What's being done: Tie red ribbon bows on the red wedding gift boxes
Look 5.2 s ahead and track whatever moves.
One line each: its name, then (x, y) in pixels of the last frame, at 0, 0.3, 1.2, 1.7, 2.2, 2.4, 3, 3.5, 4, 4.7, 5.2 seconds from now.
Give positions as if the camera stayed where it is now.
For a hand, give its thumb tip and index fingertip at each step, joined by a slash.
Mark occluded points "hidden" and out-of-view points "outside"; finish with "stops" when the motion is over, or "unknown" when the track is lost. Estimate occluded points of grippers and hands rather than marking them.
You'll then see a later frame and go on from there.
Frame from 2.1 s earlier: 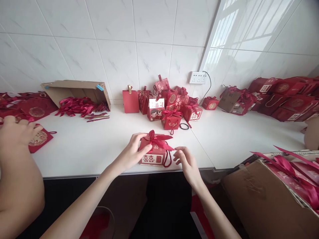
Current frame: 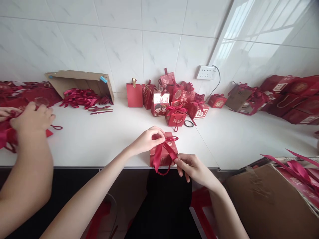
left hand: (163, 138)/(162, 140) (150, 129)/(143, 137) (147, 136)/(149, 137) (154, 133)/(153, 134) (149, 136)/(147, 138) (149, 134)/(147, 137) (152, 136)/(150, 139) (152, 141)/(153, 140) (150, 138)/(147, 140) (153, 142)/(152, 142) (158, 139)/(160, 140)
right hand: (175, 160)/(176, 170) (179, 128)/(182, 146) (179, 137)/(177, 133) (164, 165)/(167, 126) (165, 168)/(168, 128) (164, 168)/(168, 128) (164, 166)/(167, 130) (168, 160)/(169, 134) (164, 164)/(168, 134) (165, 168)/(172, 131) (176, 158)/(178, 167)

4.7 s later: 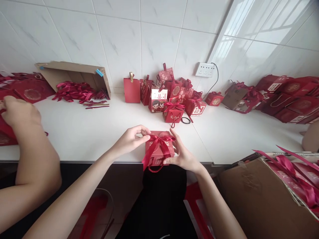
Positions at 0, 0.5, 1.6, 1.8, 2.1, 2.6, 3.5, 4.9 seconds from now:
left hand: (151, 136)/(150, 136) (156, 134)/(158, 135) (160, 140)/(159, 142) (162, 140)/(162, 141) (163, 140)/(163, 141) (164, 141)/(163, 142) (166, 144)/(165, 145) (149, 134)/(145, 144)
right hand: (163, 162)/(170, 127) (173, 153)/(175, 162) (149, 179)/(145, 188) (138, 170)/(141, 189) (148, 161)/(141, 177) (166, 166)/(160, 182) (176, 161)/(176, 177) (185, 155)/(181, 133)

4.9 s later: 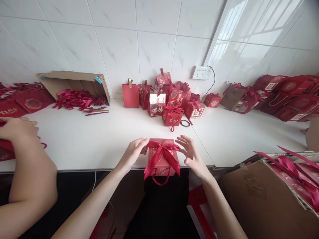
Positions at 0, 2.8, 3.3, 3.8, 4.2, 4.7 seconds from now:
red gift box with ribbon bow: (162, 157) (165, 160) (165, 160) (163, 160) (170, 161) (202, 171)
left hand: (148, 140)/(145, 150) (149, 147)/(148, 158) (149, 147)/(147, 158) (148, 147)/(147, 158) (158, 146)/(156, 152) (210, 199)/(215, 203)

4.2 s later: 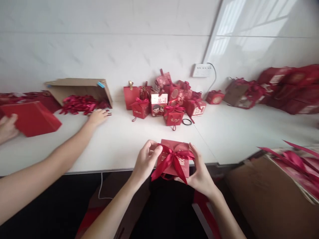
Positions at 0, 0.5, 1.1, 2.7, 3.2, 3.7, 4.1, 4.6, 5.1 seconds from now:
red gift box with ribbon bow: (173, 159) (204, 168) (238, 185) outside outside hidden hidden hidden hidden
left hand: (160, 145)/(159, 151) (212, 195)/(217, 198) (256, 230)/(262, 232) (313, 211)/outside unknown
right hand: (175, 177)/(189, 143) (197, 186)/(236, 161) (224, 200)/(291, 186) unknown

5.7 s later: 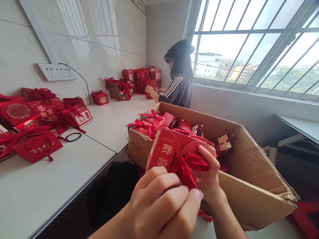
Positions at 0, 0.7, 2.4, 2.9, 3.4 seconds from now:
red gift box with ribbon bow: (178, 158) (176, 161) (196, 164) (219, 133) (193, 124)
left hand: (191, 194)/(200, 196) (188, 196)/(198, 200) (167, 146)/(167, 147) (178, 155)/(179, 152) (173, 153)/(174, 149)
right hand: (176, 171)/(204, 148) (174, 173)/(200, 150) (198, 174)/(214, 153) (240, 127)/(222, 129) (199, 120)/(199, 118)

